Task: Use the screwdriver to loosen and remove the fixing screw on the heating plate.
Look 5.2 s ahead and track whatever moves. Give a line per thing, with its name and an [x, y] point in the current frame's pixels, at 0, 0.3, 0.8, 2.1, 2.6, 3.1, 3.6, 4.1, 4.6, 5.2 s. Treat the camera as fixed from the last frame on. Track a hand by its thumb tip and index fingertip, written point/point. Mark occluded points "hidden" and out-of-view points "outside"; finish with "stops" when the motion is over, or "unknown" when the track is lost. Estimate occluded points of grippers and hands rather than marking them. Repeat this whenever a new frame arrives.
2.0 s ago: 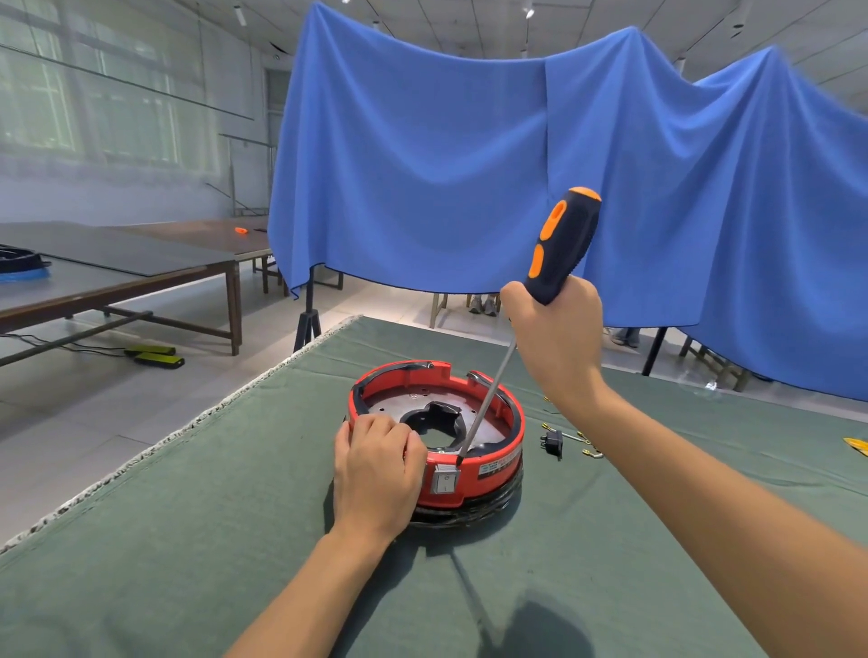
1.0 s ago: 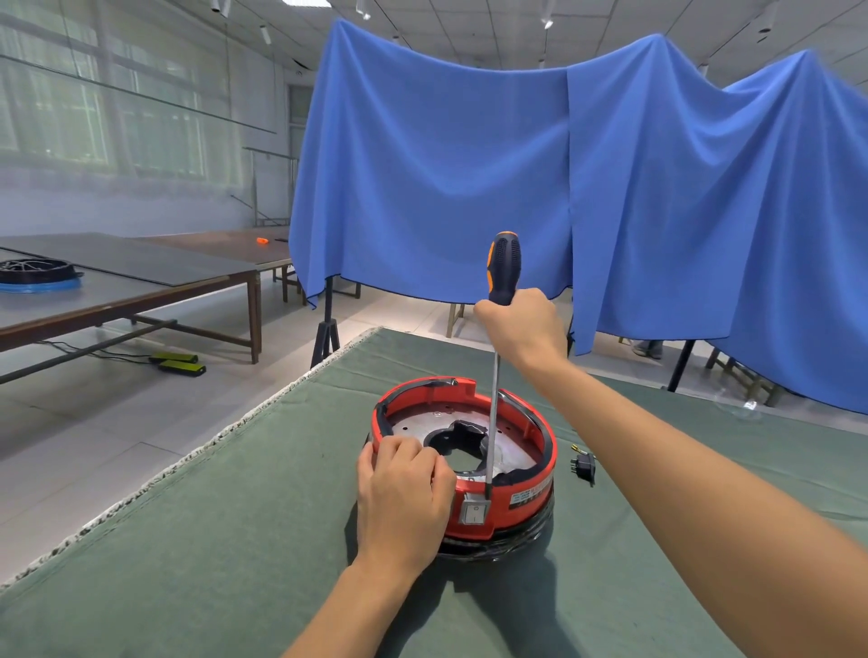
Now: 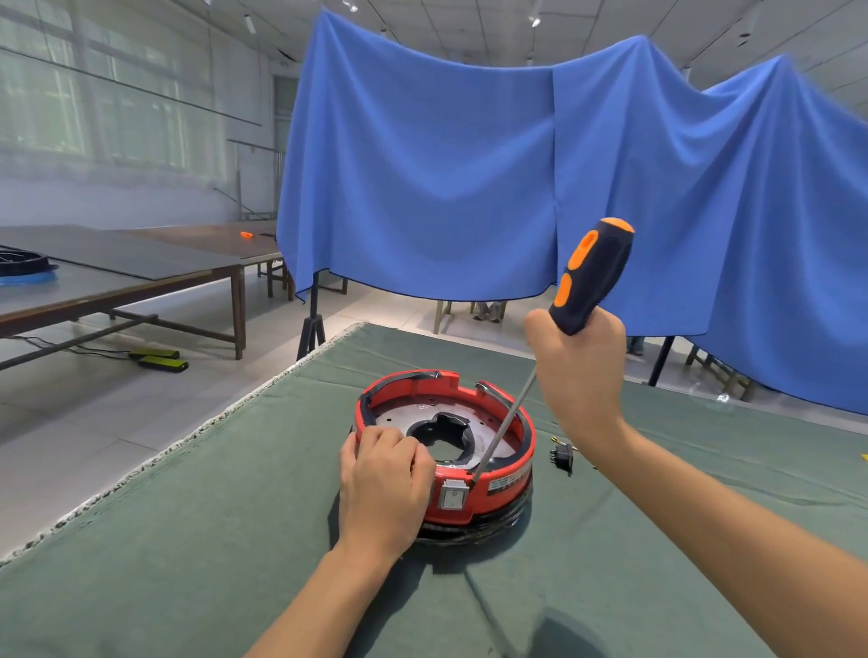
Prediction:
black and orange screwdriver: [574, 312] [619, 342] [671, 460] [656, 469] [676, 501] [674, 514] [634, 448] [676, 478] [680, 492] [623, 414]
right hand: [534, 322]/[564, 347] [577, 347]/[584, 374] [625, 443]/[630, 457] [614, 449]/[613, 461] [637, 467]/[626, 482] [629, 487]/[622, 500] [597, 434]/[595, 442] [633, 447]/[626, 469] [635, 467]/[628, 485] [590, 406]/[588, 416]

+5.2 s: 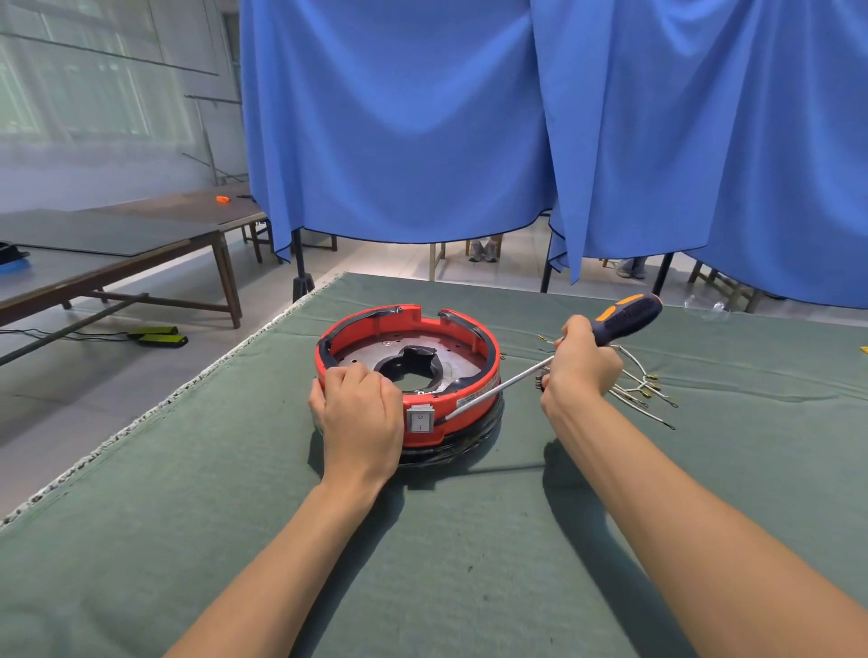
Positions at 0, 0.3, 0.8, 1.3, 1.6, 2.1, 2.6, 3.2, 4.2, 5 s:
black and orange screwdriver: [602, 330] [606, 350] [624, 369] [599, 329] [572, 285] [614, 398] [598, 403] [616, 422] [644, 401] [500, 417]
small gray square switch: [419, 419] [419, 419] [419, 419] [419, 419] [419, 419] [419, 419] [419, 419] [419, 419] [433, 426] [456, 389]
left hand: [378, 377]/[387, 407] [378, 378]/[389, 406] [383, 378]/[392, 405] [381, 375]/[390, 405] [381, 376]/[390, 402] [381, 371]/[392, 400] [376, 372]/[385, 396] [390, 369]/[395, 378] [435, 432]/[447, 408] [467, 398]/[468, 356]
right hand: [568, 326]/[566, 336] [569, 344]/[570, 353] [587, 355]/[583, 373] [559, 322]/[558, 334] [533, 281]/[536, 314] [579, 377]/[572, 390] [558, 388]/[551, 398] [574, 403]/[566, 413] [593, 382]/[598, 400] [462, 377]/[468, 404]

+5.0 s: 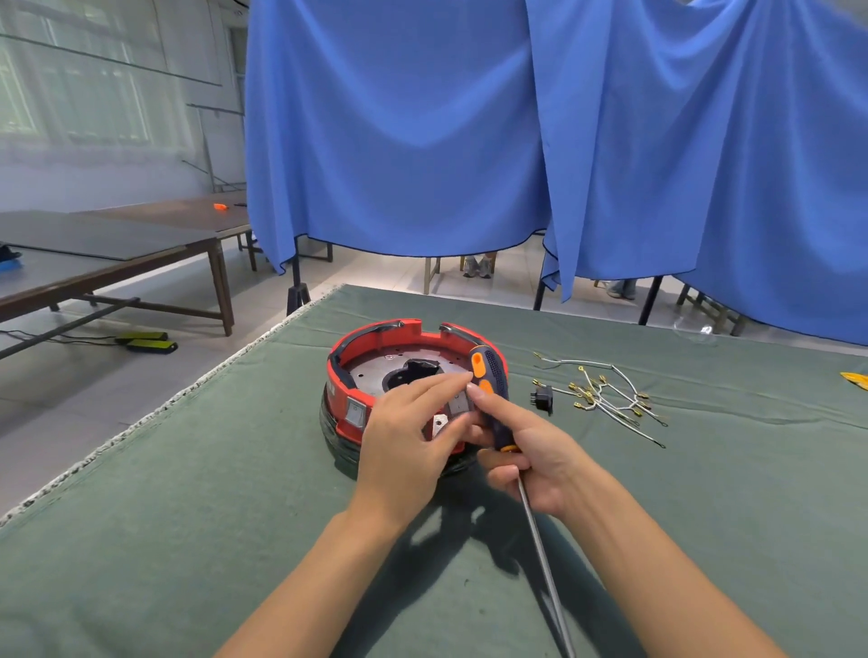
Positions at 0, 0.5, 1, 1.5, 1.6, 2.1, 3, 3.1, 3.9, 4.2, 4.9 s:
black and orange screwdriver: [499, 431] [565, 414] [611, 406] [607, 390] [613, 386] [640, 374] [597, 376] [598, 374] [630, 378] [627, 397] [605, 395]
small gray square switch: [458, 403] [527, 423] [571, 382] [569, 393] stops
left hand: [467, 412]/[469, 371] [475, 434]/[464, 403] [441, 430]/[428, 410] [422, 436]/[412, 394] [427, 440]/[417, 397] [442, 435]/[436, 391] [455, 424]/[454, 421] [460, 427]/[454, 404] [454, 414]/[442, 386] [460, 418]/[447, 394] [470, 424]/[464, 428]
right hand: [463, 391]/[469, 418] [517, 408]/[522, 416] [577, 393]/[578, 407] [607, 354]/[600, 392] [605, 347]/[616, 393] [615, 342]/[597, 371] [586, 353]/[569, 360] [590, 351]/[582, 357] [637, 346]/[637, 376] [633, 367]/[627, 393] [601, 366]/[589, 391]

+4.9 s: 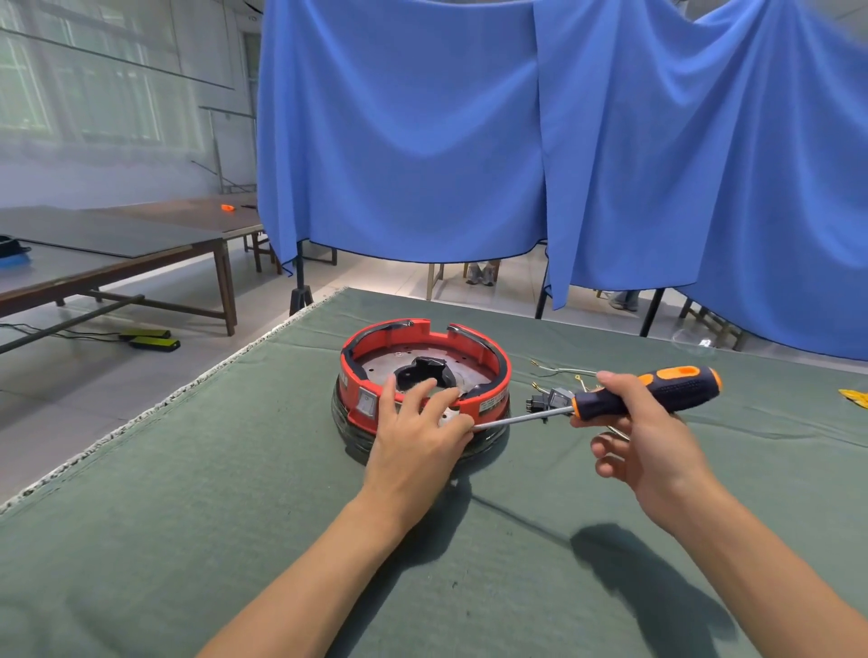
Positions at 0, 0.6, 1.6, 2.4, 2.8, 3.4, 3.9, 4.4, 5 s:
black and orange screwdriver: [598, 403] [586, 333] [595, 451] [611, 457] [575, 420] [584, 429] [597, 441] [578, 413] [591, 418]
round red heating plate base: [423, 387] [423, 387] [421, 392] [422, 390] [442, 401] [441, 397] [439, 399] [439, 395] [432, 392]
left hand: [464, 427]/[458, 432] [429, 391]/[428, 388] [442, 438]/[427, 403] [463, 425]/[428, 407] [466, 436]/[426, 428] [459, 461]/[439, 395] [459, 461]/[434, 409] [458, 466]/[432, 418] [461, 456]/[434, 409]
right hand: [595, 374]/[582, 399] [557, 350]/[556, 353] [537, 448]/[606, 464] [552, 448]/[623, 471] [556, 380]/[600, 426] [584, 395]/[615, 444] [584, 408]/[617, 449] [573, 377]/[599, 420] [584, 382]/[609, 428]

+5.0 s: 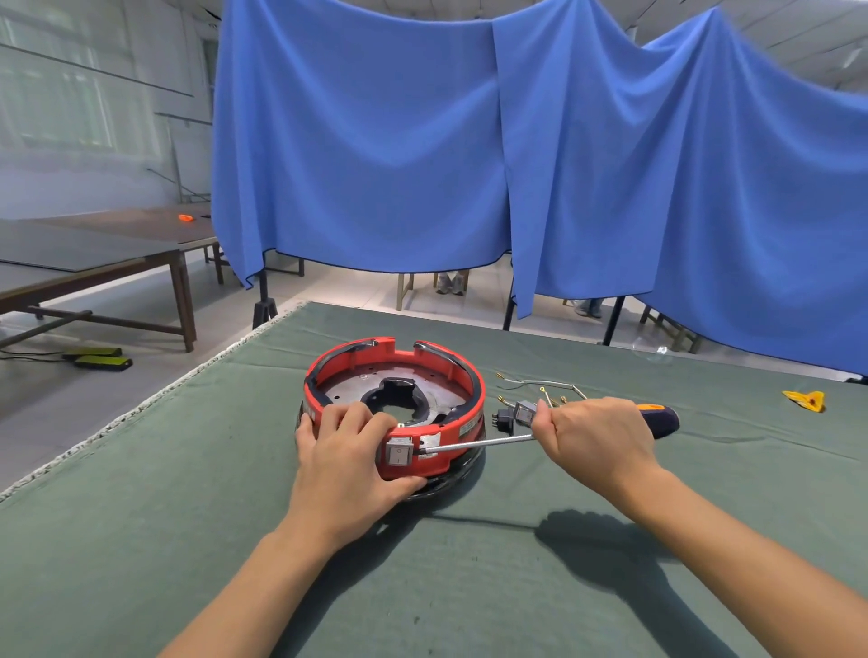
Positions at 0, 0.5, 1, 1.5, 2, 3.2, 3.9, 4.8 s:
black and orange screwdriver: [553, 434] [560, 450] [533, 420] [541, 429] [547, 453] [515, 438] [542, 406] [453, 450]
left hand: [424, 480]/[395, 431] [432, 474]/[401, 421] [426, 480]/[396, 429] [423, 476]/[395, 423] [427, 468]/[397, 421] [422, 489]/[395, 438] [429, 480]/[408, 418] [420, 452]/[417, 405]
right hand: [546, 398]/[572, 444] [555, 422]/[582, 462] [527, 383]/[552, 425] [536, 390]/[559, 434] [545, 417]/[571, 465] [510, 397]/[530, 436] [529, 361]/[568, 405] [399, 451]/[404, 436]

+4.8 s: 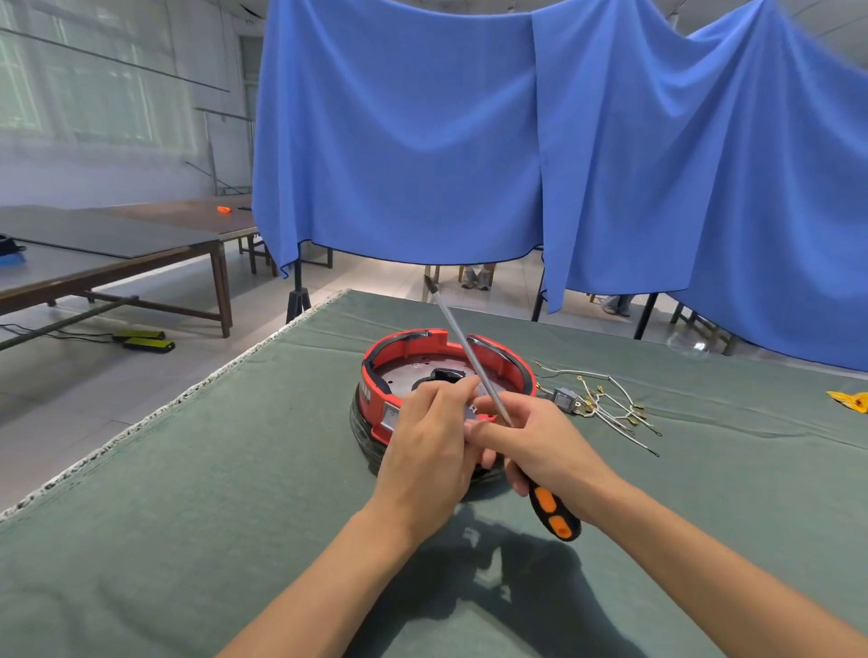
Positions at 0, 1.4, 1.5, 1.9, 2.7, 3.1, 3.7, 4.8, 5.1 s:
black and orange screwdriver: [507, 421] [571, 388] [553, 381] [570, 437] [588, 447] [596, 445] [572, 408] [599, 438] [595, 440]
round red heating plate base: [445, 393] [450, 397] [451, 397] [441, 393] [435, 389] [428, 390] [431, 390] [420, 389] [421, 390]
small gray square switch: [471, 414] hidden hidden [567, 399] stops
left hand: [476, 421]/[471, 380] [428, 423]/[427, 384] [429, 426]/[422, 382] [450, 432]/[427, 392] [469, 443]/[443, 397] [475, 443]/[448, 398] [476, 444]/[451, 401] [472, 441]/[444, 398] [474, 447]/[446, 406]
right hand: [458, 420]/[461, 407] [542, 375]/[581, 417] [542, 361]/[581, 414] [558, 404]/[602, 449] [575, 410]/[616, 459] [585, 406]/[618, 452] [565, 376]/[590, 410] [589, 398]/[617, 444] [583, 400]/[613, 447]

